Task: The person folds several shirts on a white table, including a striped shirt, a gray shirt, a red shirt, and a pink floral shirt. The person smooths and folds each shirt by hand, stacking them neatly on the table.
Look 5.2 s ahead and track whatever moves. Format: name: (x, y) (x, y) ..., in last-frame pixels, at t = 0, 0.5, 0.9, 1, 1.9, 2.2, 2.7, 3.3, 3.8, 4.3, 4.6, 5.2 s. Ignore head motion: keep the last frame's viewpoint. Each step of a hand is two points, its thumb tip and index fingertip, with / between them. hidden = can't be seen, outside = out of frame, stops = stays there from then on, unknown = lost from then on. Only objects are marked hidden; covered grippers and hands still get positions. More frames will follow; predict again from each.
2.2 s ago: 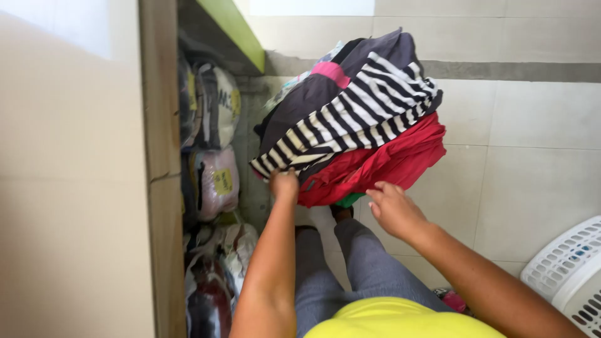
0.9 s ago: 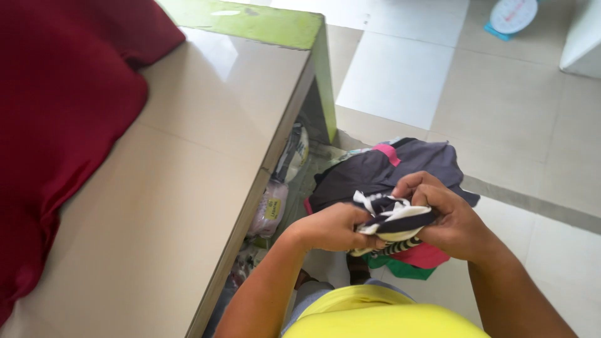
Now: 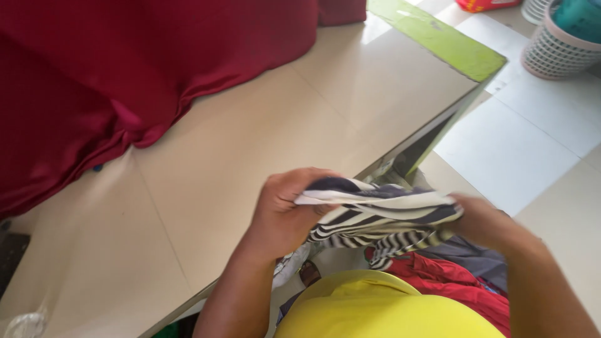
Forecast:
black and white striped shirt: (380, 214) (285, 174) (248, 219) (253, 221) (280, 219) (267, 197) (257, 186) (256, 191) (265, 193) (269, 194) (271, 195) (261, 202)
left hand: (341, 199)/(344, 183) (177, 245)/(178, 235) (210, 274)/(180, 271) (218, 272)/(190, 269) (230, 238)/(210, 233) (202, 199)/(183, 197) (185, 185)/(166, 186) (241, 263)/(220, 257) (216, 302)/(192, 304) (242, 318)/(247, 331) (254, 324)/(258, 327) (217, 336)/outside
right hand: (440, 227)/(436, 211) (277, 89)/(256, 69) (278, 196)/(273, 178) (281, 195)/(277, 177) (302, 174)/(306, 154) (280, 144)/(285, 125) (258, 128)/(265, 112) (312, 176)/(307, 159) (369, 160)/(374, 139) (383, 167)/(393, 164) (385, 168)/(395, 157) (384, 161)/(385, 161)

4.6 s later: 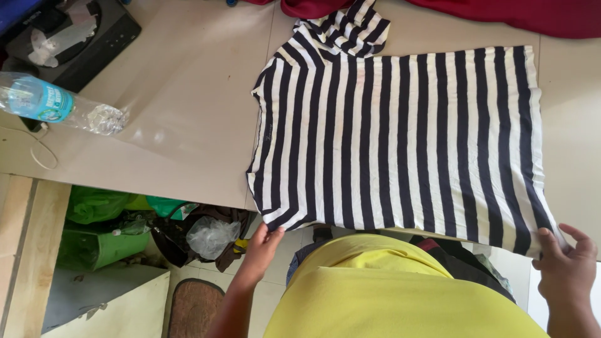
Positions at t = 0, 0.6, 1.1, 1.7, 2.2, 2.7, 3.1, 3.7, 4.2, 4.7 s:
black and white striped shirt: (394, 143) (385, 144) (390, 131) (387, 124) (386, 125) (389, 125) (391, 128) (389, 128) (380, 127) (386, 126)
left hand: (283, 229)/(282, 231) (254, 216)/(245, 213) (251, 141)/(251, 140) (283, 161)/(263, 149) (269, 120)/(271, 126) (277, 114)/(280, 116) (269, 155)/(262, 152) (276, 192)/(268, 191) (318, 174)/(328, 160) (328, 150)/(326, 144)
right hand: (539, 233)/(565, 234) (554, 229)/(552, 229) (556, 177)/(552, 175) (514, 180)/(526, 164) (538, 154)/(545, 146) (526, 151)/(563, 138) (521, 168)/(568, 151) (407, 175)/(400, 164) (334, 187)/(337, 182) (391, 174)/(391, 158)

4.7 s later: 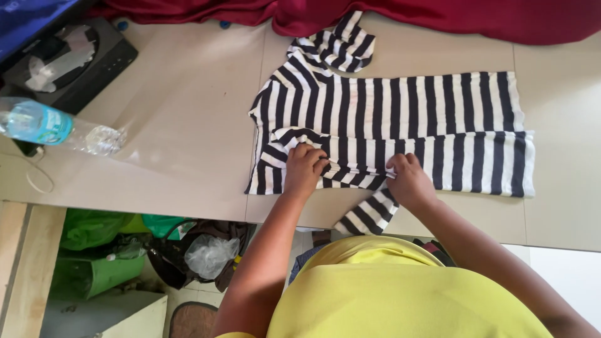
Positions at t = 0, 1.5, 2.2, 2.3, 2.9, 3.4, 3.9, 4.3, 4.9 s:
black and white striped shirt: (380, 136) (384, 133) (387, 135) (387, 135) (388, 150) (385, 155) (385, 151) (387, 161) (387, 168)
left hand: (326, 162)/(324, 156) (337, 141)/(329, 138) (338, 143)/(333, 135) (345, 145)/(342, 131) (319, 156)/(303, 133) (289, 94)/(264, 78) (268, 86)/(263, 81) (259, 130)/(254, 116) (268, 153)/(265, 151)
right hand: (389, 181)/(388, 166) (496, 151)/(491, 152) (484, 157)/(497, 140) (466, 155)/(474, 137) (483, 170)/(485, 158) (495, 103)/(511, 86) (504, 115)/(512, 107) (522, 151)/(528, 146) (530, 163)/(508, 164)

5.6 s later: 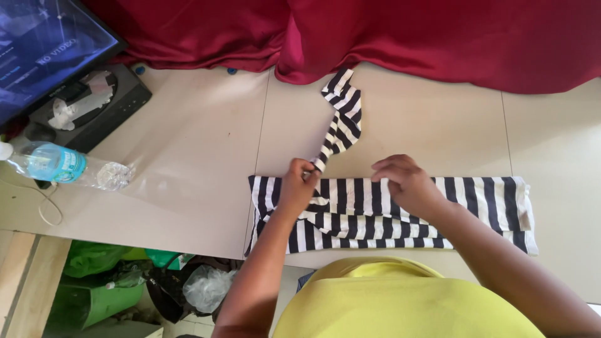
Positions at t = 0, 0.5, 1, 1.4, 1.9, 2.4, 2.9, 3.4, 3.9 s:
black and white striped shirt: (380, 211) (387, 218) (378, 203) (387, 199) (390, 205) (389, 205) (392, 209) (402, 210) (474, 203)
left hand: (317, 172)/(309, 166) (338, 197)/(339, 185) (341, 207)/(334, 197) (336, 210)/(329, 202) (321, 219)/(315, 216) (320, 197)/(318, 193) (353, 204)/(348, 183) (326, 199)/(316, 180) (349, 184)/(346, 172)
right hand: (393, 182)/(376, 180) (363, 200)/(362, 192) (454, 173)/(446, 159) (526, 197)/(521, 191) (536, 208)/(528, 205) (526, 203)/(521, 188) (509, 204)/(539, 197) (533, 204)/(550, 207) (598, 185)/outside

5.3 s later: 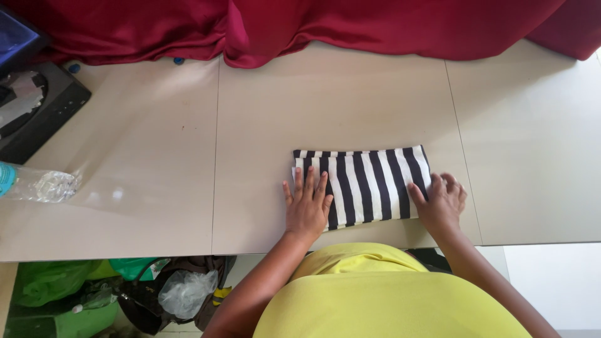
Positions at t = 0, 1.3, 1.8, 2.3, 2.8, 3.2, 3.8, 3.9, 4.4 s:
black and white striped shirt: (362, 186) (276, 159) (262, 141) (242, 127) stops
gray shirt with pink trim: (466, 279) (466, 279) (466, 279) (466, 279) (466, 279) (466, 279) (466, 279) (466, 279) outside
left hand: (333, 198)/(327, 174) (240, 182)/(226, 167) (263, 120)/(248, 104) (260, 114)/(241, 91) (430, 242)/(445, 235) (486, 320)/(493, 319) outside/(528, 333) outside/(525, 332) outside
right hand: (410, 188)/(433, 177) (292, 196)/(282, 176) (296, 189)/(285, 177) (339, 180)/(334, 167) (436, 268)/(435, 255) outside outside outside outside

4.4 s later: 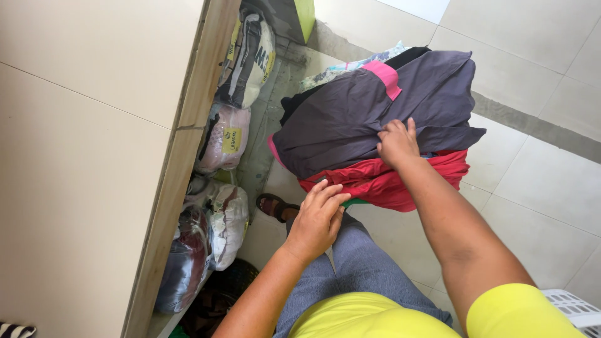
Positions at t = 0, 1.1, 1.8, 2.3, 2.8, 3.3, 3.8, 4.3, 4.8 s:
gray shirt with pink trim: (376, 113) (272, 295) (225, 295) (243, 283) (231, 253) (204, 237) (214, 188) (197, 171) (177, 167)
left hand: (342, 211)/(346, 193) outside outside outside outside outside (153, 324)/(109, 328) (66, 287)/(34, 276) outside
right hand: (381, 145)/(379, 136) outside outside (243, 258)/(226, 197) (274, 99)/(265, 51) (77, 110)/(22, 99) (162, 186)/(138, 159) (89, 125)/(78, 81) (19, 93)/(12, 50)

